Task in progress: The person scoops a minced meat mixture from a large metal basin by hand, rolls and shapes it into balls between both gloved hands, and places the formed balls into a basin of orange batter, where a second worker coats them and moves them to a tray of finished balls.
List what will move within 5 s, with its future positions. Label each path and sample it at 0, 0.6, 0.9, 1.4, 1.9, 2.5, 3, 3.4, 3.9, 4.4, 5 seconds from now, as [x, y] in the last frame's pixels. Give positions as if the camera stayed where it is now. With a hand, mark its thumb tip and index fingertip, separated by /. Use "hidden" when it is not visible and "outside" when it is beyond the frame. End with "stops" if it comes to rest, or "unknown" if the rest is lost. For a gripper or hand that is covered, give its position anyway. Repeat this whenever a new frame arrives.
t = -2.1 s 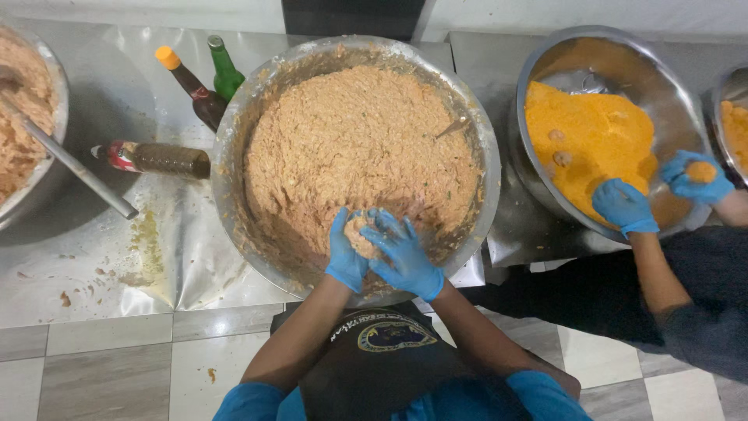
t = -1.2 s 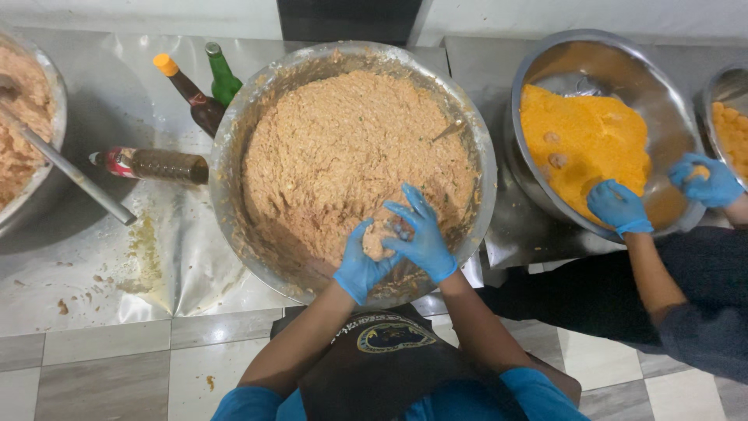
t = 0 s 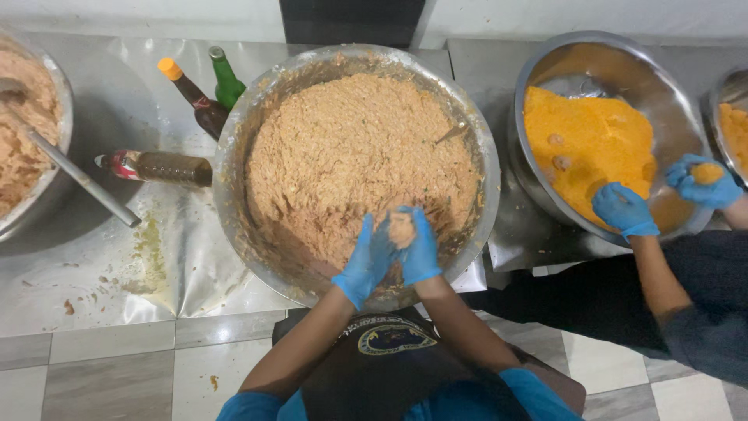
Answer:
handful of minced meat mixture: [401, 230] [379, 240] [411, 221] [374, 241] [390, 234] [373, 240] [394, 226] [375, 214] [394, 224] [379, 226] [366, 232]
left hand: [368, 218]/[398, 214] [355, 213]/[384, 210] [367, 221]/[373, 204] [360, 218]/[386, 212] [374, 212]/[379, 196] [359, 214]/[382, 204] [383, 215]/[400, 198] [375, 215]/[366, 192] [363, 208]/[385, 203] [358, 215]/[384, 204] [341, 211]/[360, 204]
right hand: [420, 207]/[401, 205] [376, 237]/[373, 218] [433, 195]/[413, 190] [395, 227]/[388, 208] [410, 220]/[391, 203] [372, 233]/[367, 200] [416, 215]/[388, 206] [434, 217]/[400, 197] [420, 212]/[398, 196] [390, 214]/[392, 195] [399, 228]/[364, 215]

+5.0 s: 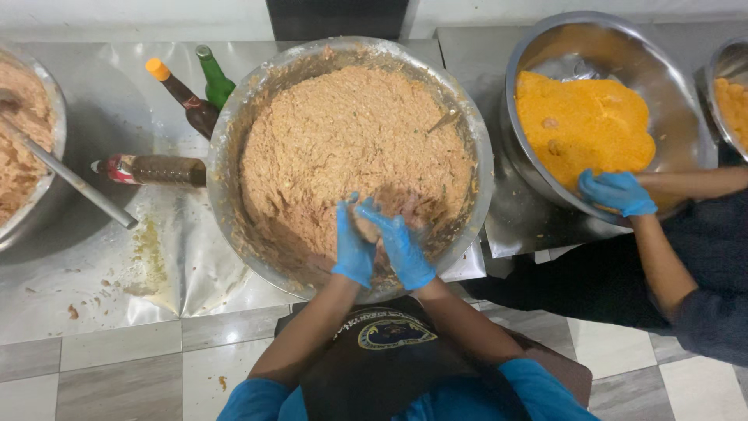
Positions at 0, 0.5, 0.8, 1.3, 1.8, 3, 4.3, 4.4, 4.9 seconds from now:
handful of minced meat mixture: [366, 226] [371, 235] [374, 231] [398, 247] [403, 270] [365, 258] [377, 238] [377, 240] [401, 273]
small raw meatball: hidden hidden hidden hidden [395, 236] [539, 161] hidden hidden hidden
left hand: [340, 206]/[358, 198] [362, 209]/[368, 204] [391, 228]/[386, 220] [417, 249]/[414, 239] [419, 253]/[421, 245] [366, 243]/[367, 229] [399, 239]/[387, 227] [401, 246]/[389, 235] [419, 255]/[421, 250]
right hand: [399, 219]/[363, 209] [419, 216]/[394, 202] [452, 208]/[419, 199] [464, 207]/[429, 199] [417, 207]/[379, 228] [526, 161]/[527, 155] [497, 171]/[487, 157] [495, 174]/[482, 159] [414, 200]/[371, 227]

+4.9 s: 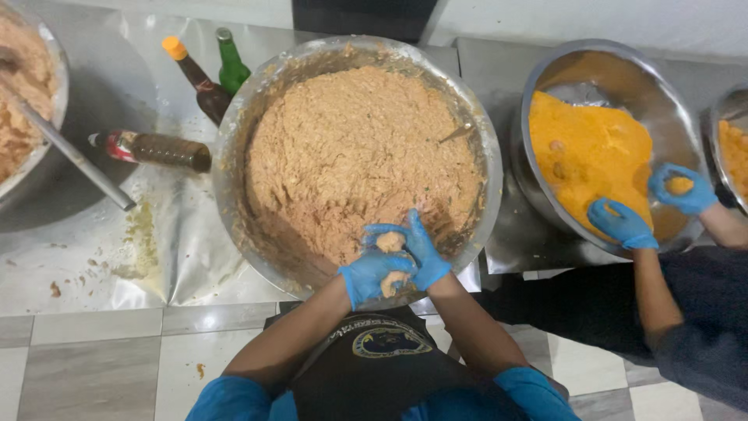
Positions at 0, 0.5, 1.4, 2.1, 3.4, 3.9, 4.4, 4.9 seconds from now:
handful of minced meat mixture: [393, 278] [375, 263] [349, 256] hidden hidden hidden hidden hidden
small raw meatball: [389, 242] [435, 218] hidden hidden [542, 136] stops
small raw meatball: hidden hidden hidden [400, 218] [590, 165] [575, 142] stops
left hand: [413, 263]/[415, 257] [378, 227]/[392, 243] [358, 256]/[354, 247] [411, 229]/[401, 222] [362, 227]/[363, 233] [322, 243]/[330, 253] [365, 253]/[351, 234] [362, 243]/[344, 229]
right hand: [414, 208]/[368, 229] [448, 210]/[438, 201] [517, 129]/[529, 119] [548, 160]/[549, 140] [557, 164]/[561, 156] [566, 119]/[578, 115] [556, 142]/[553, 129] [379, 256]/[369, 242]

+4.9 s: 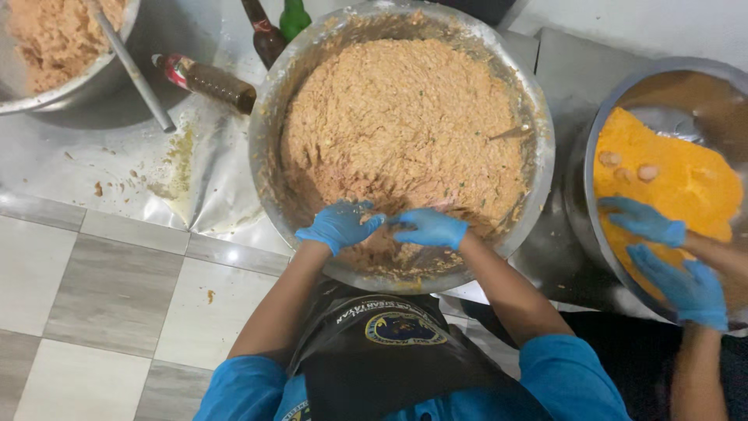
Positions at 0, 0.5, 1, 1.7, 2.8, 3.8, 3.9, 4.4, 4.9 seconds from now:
handful of minced meat mixture: hidden hidden [376, 232] [392, 210] [416, 194] [393, 205] [402, 208] [409, 210] [418, 207]
left hand: [383, 222]/[369, 203] [370, 221]/[361, 209] [376, 218]/[372, 210] [381, 184]/[399, 189] [407, 197]/[396, 170] [415, 212]/[415, 200] [422, 224]/[423, 212] [428, 224]/[422, 202] [391, 185]/[405, 175]
right hand: [397, 240]/[390, 222] [375, 254]/[358, 231] [386, 253]/[384, 246] [432, 199]/[415, 191] [439, 189]/[417, 179] [452, 204]/[440, 176] [444, 212]/[431, 179] [462, 207]/[433, 187] [445, 194]/[419, 184]

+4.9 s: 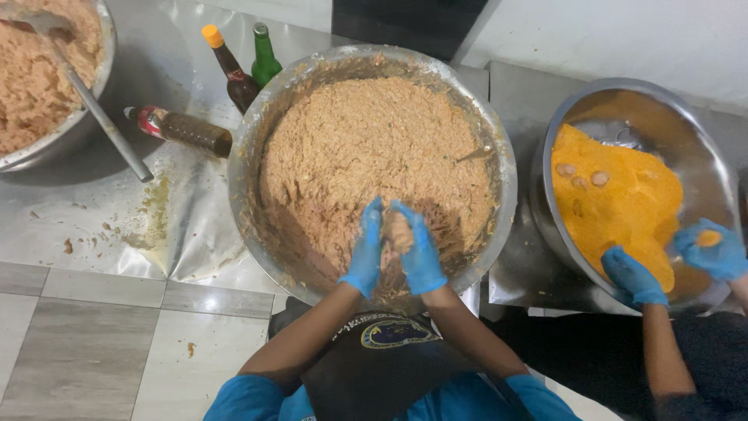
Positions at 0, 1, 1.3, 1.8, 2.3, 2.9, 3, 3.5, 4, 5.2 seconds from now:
handful of minced meat mixture: [399, 232] [374, 229] [405, 221] [378, 236] [404, 225] [379, 227] [386, 232] [398, 248] [400, 283] [359, 251]
left hand: [371, 213]/[383, 202] [344, 211]/[374, 203] [385, 223]/[384, 195] [363, 209]/[385, 208] [402, 219]/[390, 187] [397, 231]/[393, 221] [403, 236]/[402, 224] [413, 248]/[412, 239] [417, 269]/[421, 262] [347, 232]/[357, 234]
right hand: [423, 216]/[397, 209] [414, 224]/[404, 207] [425, 210]/[402, 201] [398, 223]/[392, 202] [427, 206]/[395, 195] [448, 220]/[415, 208] [440, 225]/[407, 211] [442, 222]/[408, 213] [415, 218]/[379, 227] [550, 238]/[541, 222]

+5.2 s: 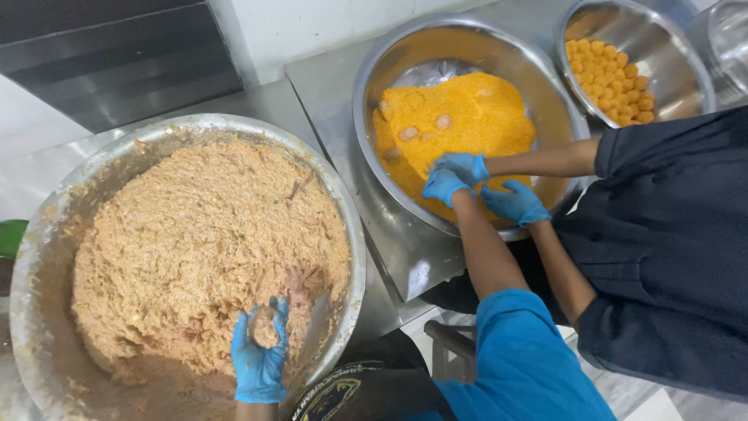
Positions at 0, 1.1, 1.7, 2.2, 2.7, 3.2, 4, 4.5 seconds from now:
handful of minced meat mixture: [265, 329] [291, 314] [325, 344] [282, 350] [284, 348] [285, 316] [294, 336] [281, 350]
small raw meatball: hidden hidden [297, 316] [375, 228] [408, 197] [437, 170] stops
small raw meatball: hidden hidden hidden hidden hidden hidden [277, 309] [337, 258]
left hand: [240, 320]/[255, 313] [314, 315]/[300, 298] [331, 314]/[337, 309] [280, 318]/[300, 315] [280, 329]/[284, 317] [307, 319]/[286, 301] [308, 323]/[304, 304] [286, 320]/[295, 326]
right hand: [436, 200]/[422, 188] [349, 241]/[335, 235] [306, 272]/[277, 311] [375, 217]/[364, 215] [422, 149]/[424, 148] [456, 141]/[451, 134] [300, 268]/[268, 290] [336, 252]/[325, 248]

